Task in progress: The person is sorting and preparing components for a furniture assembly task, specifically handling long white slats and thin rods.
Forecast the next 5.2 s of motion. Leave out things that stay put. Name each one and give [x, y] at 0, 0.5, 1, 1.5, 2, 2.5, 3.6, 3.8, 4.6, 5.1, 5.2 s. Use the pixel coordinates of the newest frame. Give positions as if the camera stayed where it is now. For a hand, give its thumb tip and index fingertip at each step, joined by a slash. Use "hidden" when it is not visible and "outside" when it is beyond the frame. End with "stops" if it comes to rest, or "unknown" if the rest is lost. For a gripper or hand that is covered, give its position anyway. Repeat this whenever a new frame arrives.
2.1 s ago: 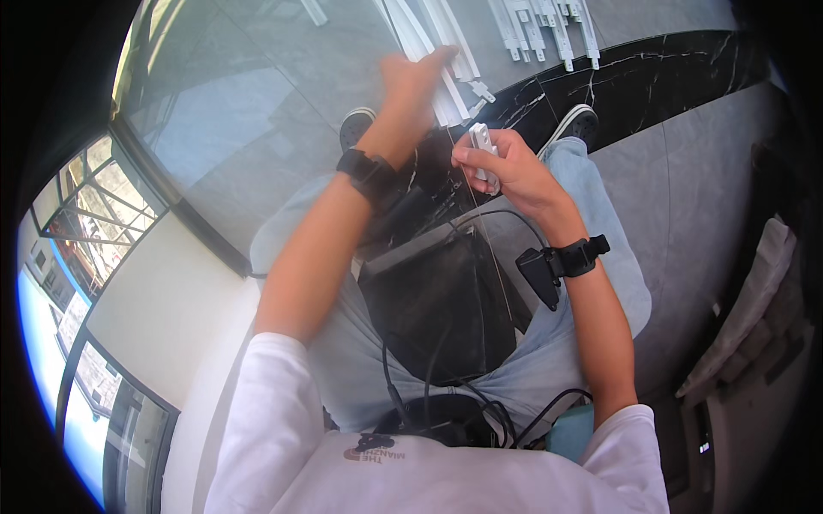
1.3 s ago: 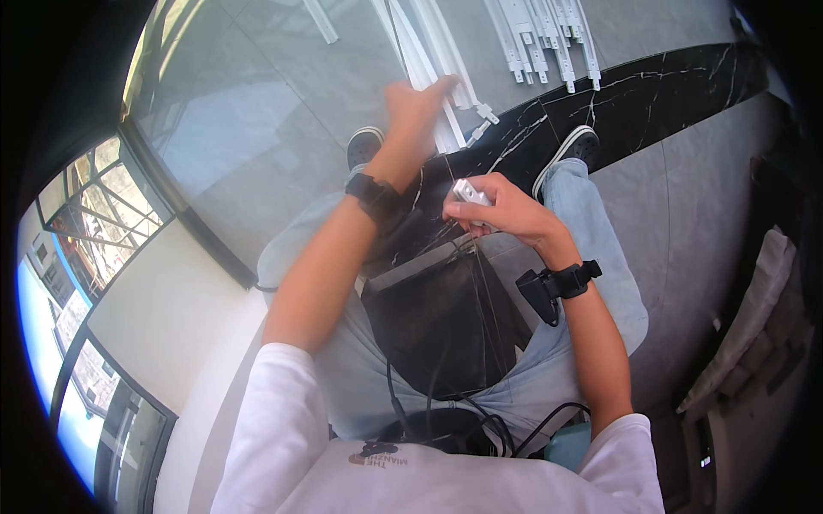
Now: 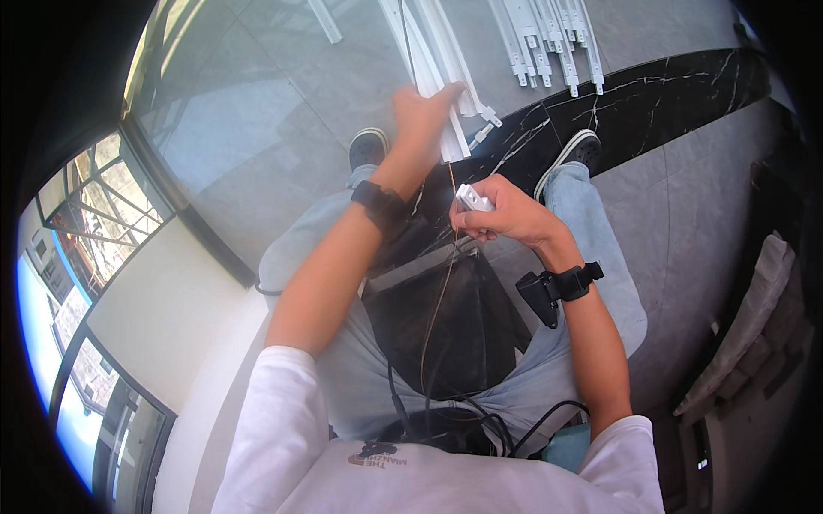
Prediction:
white slat: [419, 62] [419, 62] [350, 51] [355, 41] [373, 15] [378, 13] outside [341, 4] [383, 15] [371, 10] [375, 9]
white plastic connector: [473, 200] [475, 187] [508, 232] [600, 242] [660, 295] [690, 442] hidden hidden [477, 140] [501, 110] [507, 110]
thin copper rod: [453, 254] [454, 239] [491, 241] [560, 225] [616, 261] [667, 372] outside hidden outside outside outside
bunch of thin dark rods: [406, 41] [405, 42] [316, 35] [337, 11] outside outside hidden hidden outside outside outside
left hand: [463, 83]/[453, 88] [458, 80]/[450, 88] [400, 68]/[388, 77] [407, 66]/[394, 71] [440, 57]/[427, 62] [465, 49]/[451, 52] [467, 41]/[462, 48] [425, 46]/[426, 48] [452, 41]/[446, 49] [446, 51]/[438, 56] [450, 52]/[443, 58]
right hand: [456, 202]/[458, 210] [451, 193]/[456, 204] [494, 252]/[503, 255] [581, 256]/[586, 259] [644, 303]/[648, 306] [684, 446]/[693, 441] unknown

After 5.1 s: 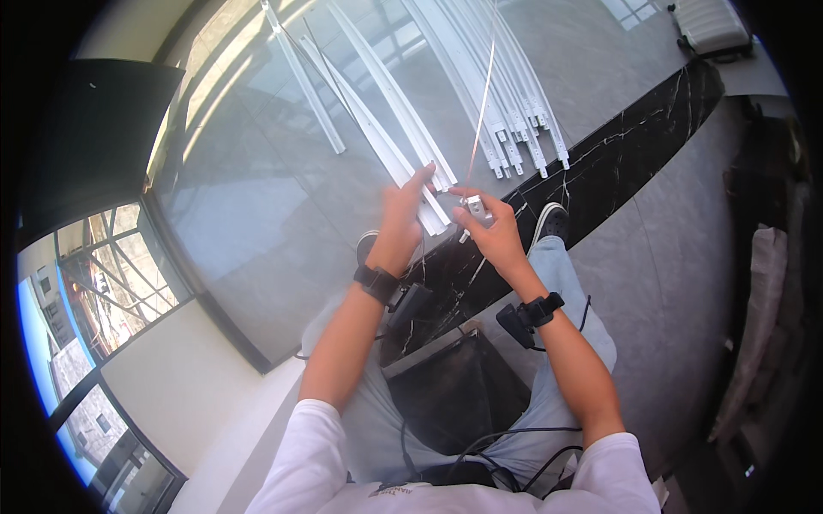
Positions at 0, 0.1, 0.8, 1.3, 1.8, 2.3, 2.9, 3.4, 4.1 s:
white plastic connector: [477, 209] [481, 208] [450, 253] [452, 249] [448, 243] [444, 244] stops
thin copper rod: [489, 77] [485, 77] [371, 90] [370, 100] [372, 105] [390, 99] [406, 80] [372, 83] [302, 92]
bunch of thin dark rods: [334, 80] [333, 76] hidden hidden [345, 96] [358, 103] [347, 91] [342, 84] hidden
right hand: [460, 208]/[456, 195] [463, 206]/[458, 190] [429, 257]/[426, 252] [430, 242]/[429, 249] [426, 231]/[427, 240] [423, 232]/[426, 237] [423, 234]/[426, 238] [425, 235]/[430, 235] [417, 234]/[417, 232]

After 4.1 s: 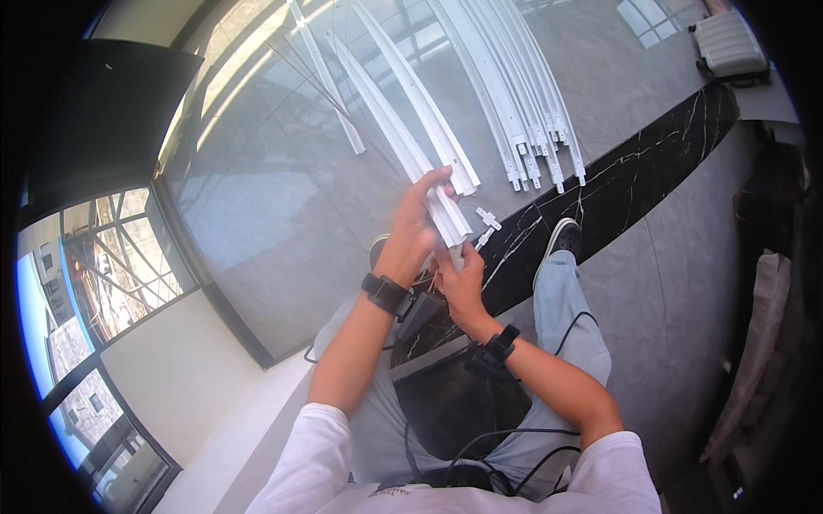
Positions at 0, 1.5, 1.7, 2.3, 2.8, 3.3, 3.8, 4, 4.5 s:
white slat: [399, 135] [400, 138] [401, 139] [406, 139] [400, 140] [413, 144] stops
white slat: [420, 98] [420, 98] [420, 98] [420, 98] [432, 119] [447, 137] [452, 164] [455, 162] [455, 171]
white plastic connector: [457, 258] [469, 230] [471, 231] [489, 223] [496, 224] [498, 208] [493, 247] [490, 226] [500, 234]
thin copper rod: [328, 93] [389, 85] [374, 78] [484, 78] [463, 80] [488, 92] [498, 77] [457, 150] [485, 88]
bunch of thin dark rods: hidden [368, 84] [369, 88] [376, 95] [374, 96] [395, 104] [387, 103] [390, 101] [394, 101]
left hand: [447, 165]/[446, 170] [451, 173]/[447, 175] [452, 172]/[450, 175] [454, 174]/[450, 179] [452, 174]/[448, 179] [462, 187]/[456, 189] [448, 189]/[445, 192] stops
right hand: [435, 244]/[434, 242] [442, 231]/[446, 216] [443, 228]/[446, 214] [480, 197]/[474, 202] [486, 218]/[486, 220] [478, 205]/[473, 207] [471, 253]/[473, 255] [468, 231]/[464, 228] [494, 216]/[486, 220]

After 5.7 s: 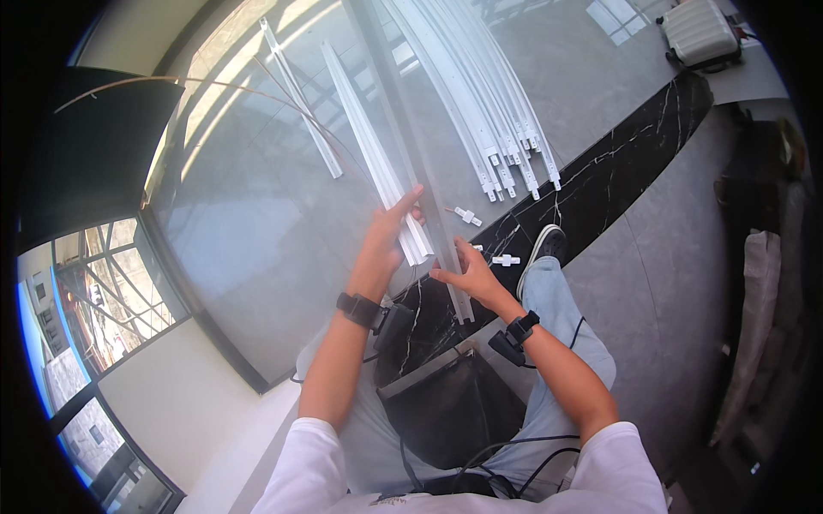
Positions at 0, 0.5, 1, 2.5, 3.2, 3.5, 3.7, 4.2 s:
white slat: [375, 154] [371, 150] [376, 152] [395, 154] [408, 150] stops
white slat: [409, 148] [467, 123] [539, 146] [451, 212] [462, 209] [464, 203] [461, 202] [460, 197]
thin copper rod: [219, 84] [222, 67] [269, 47] [418, 126] [414, 74] [411, 65] [418, 53] [440, 45]
thin copper rod: hidden hidden hidden hidden [449, 44] [444, 33] [445, 57] [464, 33]
bunch of thin dark rods: [315, 122] [332, 124] [336, 118] [358, 111] [389, 103] [383, 109] stops
left hand: [421, 185]/[418, 192] [416, 190]/[419, 197] [424, 193]/[422, 199] [448, 202]/[444, 205] [465, 203]/[456, 206] stops
right hand: [436, 262]/[440, 242] [443, 237]/[447, 233] [488, 207]/[493, 212] [450, 222]/[455, 216] [465, 95]/[446, 105] [457, 79]/[441, 91] [452, 28]/[434, 40] [448, 44]/[437, 74]

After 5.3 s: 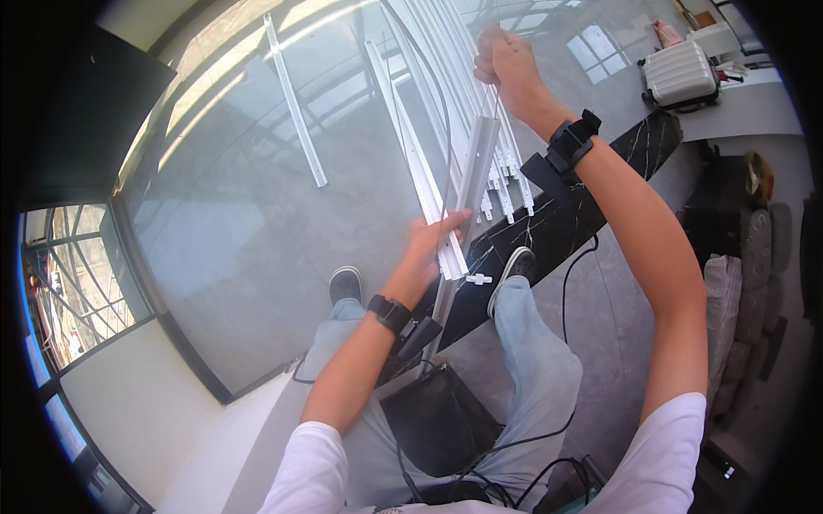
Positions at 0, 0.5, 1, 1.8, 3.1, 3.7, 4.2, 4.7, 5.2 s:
white slat: [415, 159] [416, 161] [418, 158] [419, 167] [431, 168] [429, 169] [422, 169] [413, 170] [413, 173]
white slat: [468, 208] [468, 208] [471, 198] [468, 204] [476, 211] [477, 213] [467, 215] [451, 217] [448, 200]
thin copper rod: [437, 77] [466, 71] [426, 81] [458, 85] [469, 83] [504, 82] [408, 86] [255, 73] [258, 106]
thin copper rod: [495, 51] [497, 45] [496, 54] [497, 56] [518, 39] [545, 19] [521, 123] [465, 169] [436, 121]
bunch of thin dark rods: [396, 116] [405, 124] [390, 114] [401, 128] [419, 125] hidden hidden [381, 122] [382, 135]
left hand: [466, 210]/[457, 213] [466, 212]/[455, 213] [468, 207]/[458, 208] [470, 212]/[457, 212] [475, 214]/[464, 215] [466, 220]/[453, 220] [466, 221]/[457, 220] [450, 217]/[442, 221] [448, 218]/[440, 222]
right hand: [486, 15]/[490, 45] [501, 4]/[488, 29] outside/[493, 7] [497, 16]/[491, 41] [508, 34]/[507, 66] outside [514, 210]/[495, 216] [446, 248]/[445, 251] [444, 236]/[446, 237]

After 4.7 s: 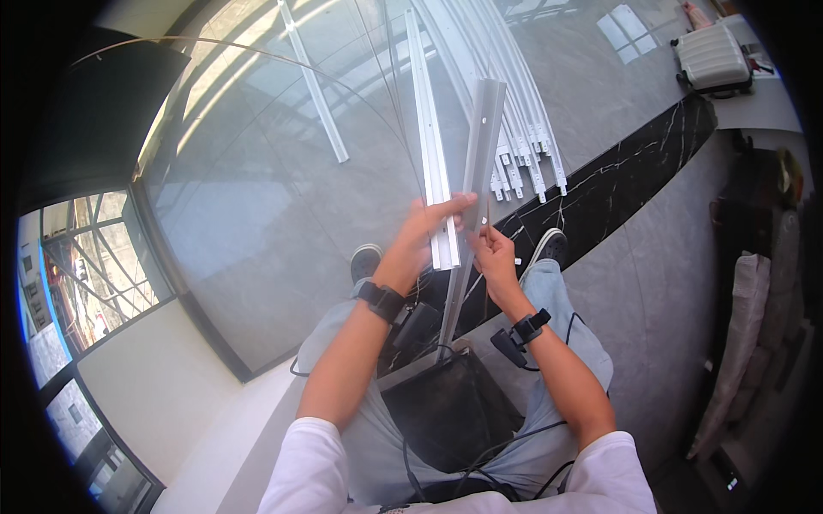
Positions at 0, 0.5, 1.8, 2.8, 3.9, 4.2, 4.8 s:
white slat: [431, 141] [430, 145] [439, 151] [439, 140] [437, 168] [437, 164] [454, 150]
white slat: [473, 193] [469, 174] [485, 144] [464, 201] [450, 233] [451, 232] [457, 252]
thin copper rod: [251, 49] [256, 81] [314, 56] [313, 41] [404, 145] [326, 84] [448, 119]
thin copper rod: [490, 141] [456, 88] [454, 116] [496, 122] [501, 162] [481, 163] [521, 141]
bunch of thin dark rods: [392, 90] [394, 103] [403, 105] [401, 97] [413, 140] [404, 135] hidden
left hand: [471, 193]/[463, 198] [470, 195]/[461, 199] [480, 196]/[470, 196] [471, 199]/[464, 204] [461, 178]/[458, 187] [462, 184]/[457, 192] [470, 187]/[475, 197]
right hand: [469, 227]/[468, 231] [466, 214]/[469, 215] [468, 255]/[471, 243] [478, 238]/[471, 233] [486, 218]/[477, 217] [464, 239]/[477, 234] [467, 199]/[474, 203]

